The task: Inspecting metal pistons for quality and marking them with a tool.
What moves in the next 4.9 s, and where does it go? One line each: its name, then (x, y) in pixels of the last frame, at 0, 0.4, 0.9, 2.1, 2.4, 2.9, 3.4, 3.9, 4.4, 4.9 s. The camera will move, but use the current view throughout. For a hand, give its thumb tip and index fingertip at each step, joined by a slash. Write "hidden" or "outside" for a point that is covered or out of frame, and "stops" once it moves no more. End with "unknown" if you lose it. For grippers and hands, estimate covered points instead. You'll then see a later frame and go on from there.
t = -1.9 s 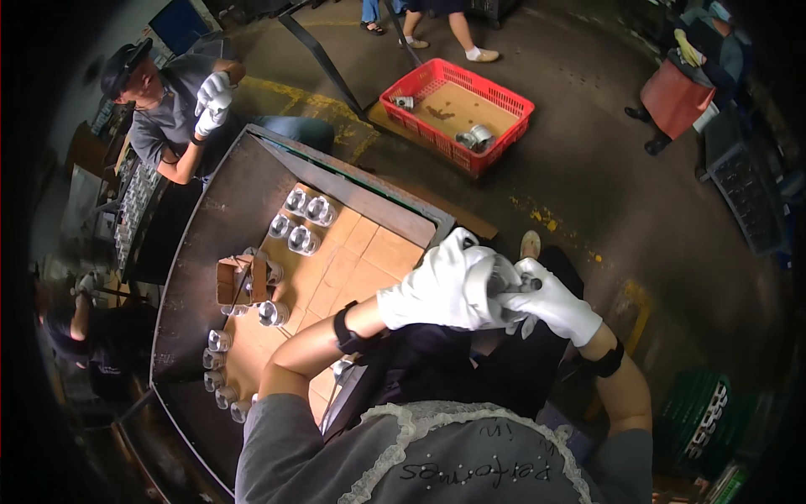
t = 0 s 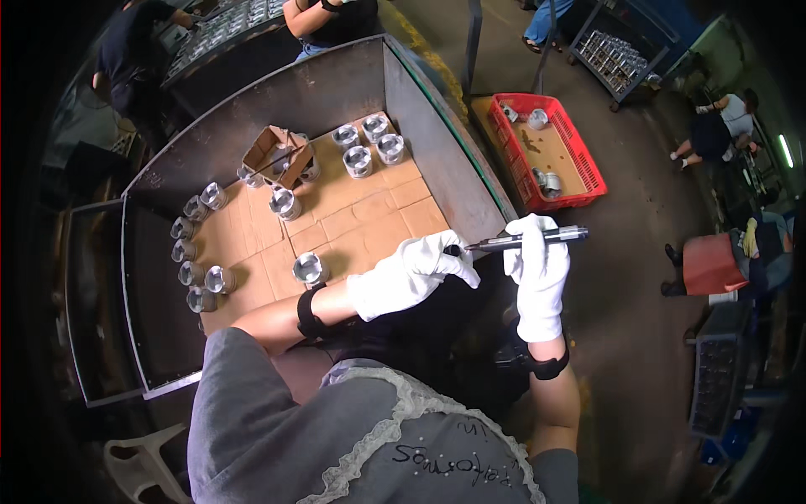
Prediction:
black and silver pen tool: (529, 238) (467, 225) (420, 218) (261, 145) (261, 145) (266, 149) (411, 241) (411, 241) (411, 241) hidden
small cardboard tool box: (278, 156) (278, 156) (278, 156) (278, 156) (278, 156) (282, 164) (416, 225) stops
silver metal piston: (285, 203) (285, 203) (285, 203) (285, 203) (285, 203) (285, 203) (285, 203) (286, 202) (323, 204) (471, 209)
left hand: (442, 278)/(472, 286) (418, 267)/(431, 275) (401, 257)/(408, 255) (336, 290)/(335, 289) (292, 204)/(292, 215) (283, 204)/(290, 206) (405, 270)/(403, 276) (290, 218)/(286, 206) (319, 187)/(320, 205) (458, 166)/(483, 184)
right hand: (523, 223)/(514, 229) (447, 221)/(441, 218) (407, 225)/(407, 236) (433, 235)/(441, 231) (437, 238)/(446, 236) (436, 235)/(439, 233) (435, 236)/(437, 234) (441, 237)/(445, 235) (439, 231)/(440, 229) (490, 291)/(490, 276)

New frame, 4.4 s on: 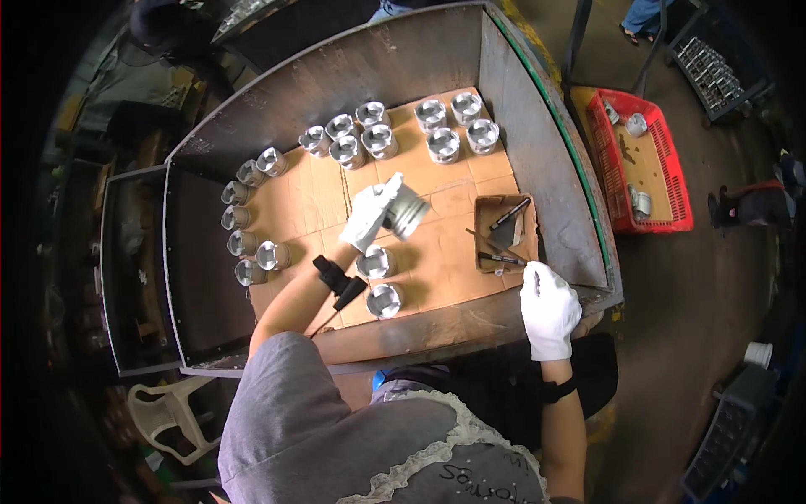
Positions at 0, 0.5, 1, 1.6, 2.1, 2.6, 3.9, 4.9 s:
silver metal piston: (403, 210) (608, 327) (645, 418) (639, 422) (629, 415) (663, 462) (659, 450) (637, 414)
left hand: (398, 182)/(396, 200) (583, 220)/(607, 253) (647, 340)/(654, 345) (652, 365)/(651, 384) (672, 368)/(639, 374) (665, 409)/(654, 387) (649, 380)/(652, 369) (535, 235)/(523, 229)
right hand: (534, 270)/(535, 268) (573, 365)/(579, 349) (618, 419)/(651, 404) (617, 418)/(648, 406) (603, 406)/(626, 388) (609, 426)/(642, 381) (637, 432)/(631, 382) (637, 429)/(627, 379)

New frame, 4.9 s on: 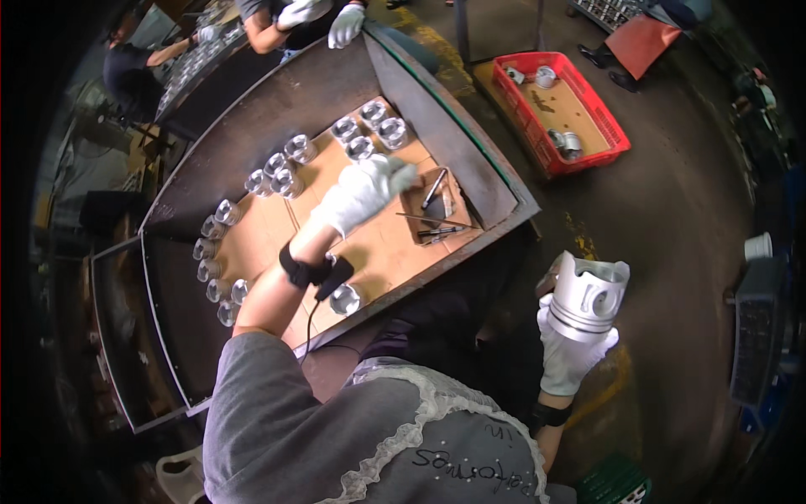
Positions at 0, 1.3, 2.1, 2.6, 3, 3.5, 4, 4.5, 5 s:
silver metal piston: (588, 297) (577, 310) (593, 293) (597, 298) (601, 299) (581, 288) (558, 281) (557, 275) (553, 272)
small flat metal file: hidden hidden (539, 302) (545, 303) (486, 258) (424, 173) (437, 208) stops
left hand: (415, 174)/(411, 177) (448, 203)/(448, 203) (547, 312)/(565, 299) (546, 307)/(566, 298) (494, 265)/(496, 254) (440, 184)/(420, 178) (579, 257)/(561, 256) (579, 247)/(558, 254) (568, 291)/(557, 251)
right hand: (618, 329)/(582, 282) (610, 339)/(571, 298) (600, 326)/(596, 292) (603, 331)/(598, 296) (615, 334)/(605, 294) (599, 322)/(585, 282) (518, 301)/(586, 270) (573, 284)/(530, 260) (564, 287)/(523, 268)

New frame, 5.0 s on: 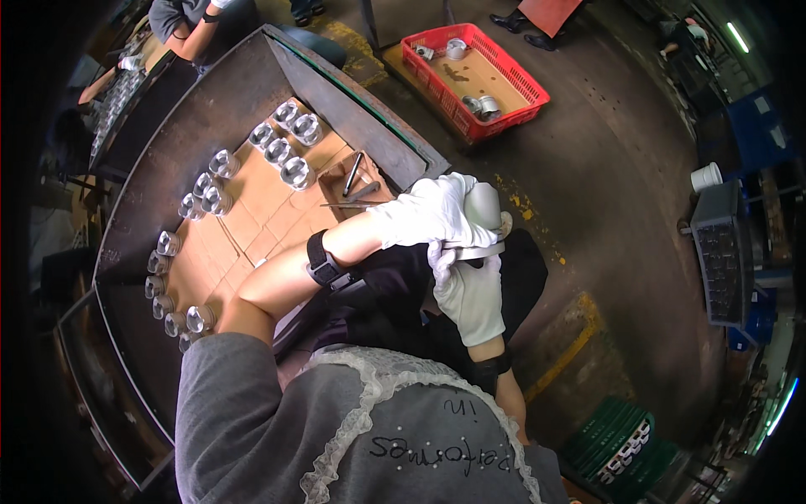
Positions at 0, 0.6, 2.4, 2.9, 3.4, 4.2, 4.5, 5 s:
silver metal piston: (474, 223) (488, 219) (479, 228) (250, 204) (254, 258) (250, 253) stops
left hand: (490, 237)/(472, 202) (442, 214)/(455, 174) (465, 262)/(470, 200) (266, 213)/(264, 210) (266, 262)/(262, 258) (340, 199)/(341, 199) (349, 191)/(350, 189) (310, 263)/(305, 270)
right hand: (491, 237)/(442, 227) (522, 242)/(486, 211) (504, 212)/(488, 182) (344, 216)/(348, 188) (349, 219)/(347, 205) stops

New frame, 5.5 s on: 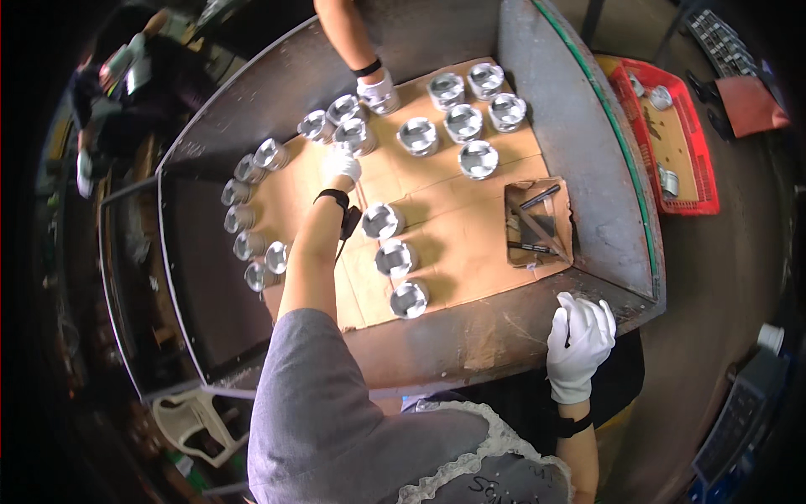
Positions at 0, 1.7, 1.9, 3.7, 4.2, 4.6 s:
silver metal piston: (354, 135) (668, 403) (661, 399) (675, 384) (674, 386) (674, 411)
left hand: (352, 158)/(348, 147) (649, 430)/(646, 420) (628, 374)/(649, 365) (669, 375)/(678, 372) (672, 356)/(680, 366) (659, 417)/(676, 402)
right hand: (563, 311)/(567, 299) (673, 431)/(685, 385) (643, 433)/(705, 424) (653, 420)/(683, 410) (665, 414)/(687, 401) (665, 425)/(678, 418)

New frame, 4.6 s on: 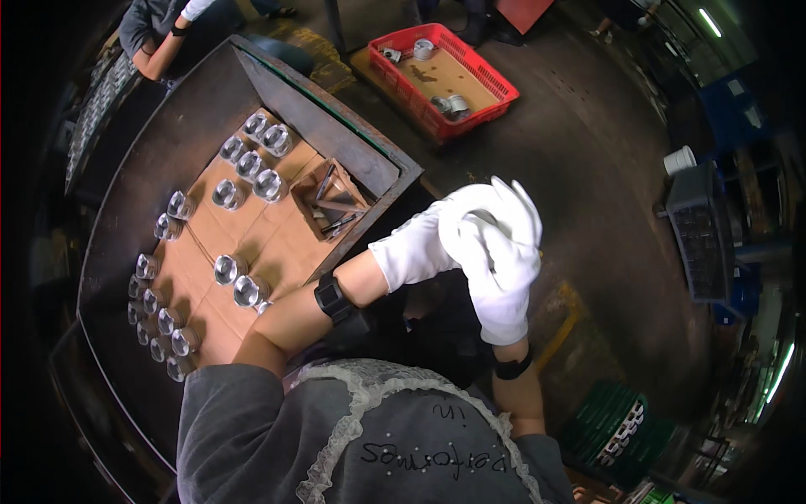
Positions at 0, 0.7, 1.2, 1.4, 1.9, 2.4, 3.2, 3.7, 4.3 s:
silver metal piston: (476, 223) (487, 235) (485, 241) (484, 242) (487, 248) (484, 249) (473, 247) stops
left hand: (489, 248)/(503, 226) (490, 252)/(498, 241) (478, 224)/(500, 236) (476, 223)/(499, 241) (463, 234)/(492, 241) (461, 239)/(492, 242) (465, 245)/(493, 252) (477, 262)/(497, 255) (486, 280)/(499, 257)
right hand: (465, 236)/(475, 220) (518, 231)/(538, 202) (516, 228)/(530, 203) (516, 227)/(529, 204) (516, 234)/(525, 205) (513, 232)/(518, 205) (501, 232)/(507, 204) stops

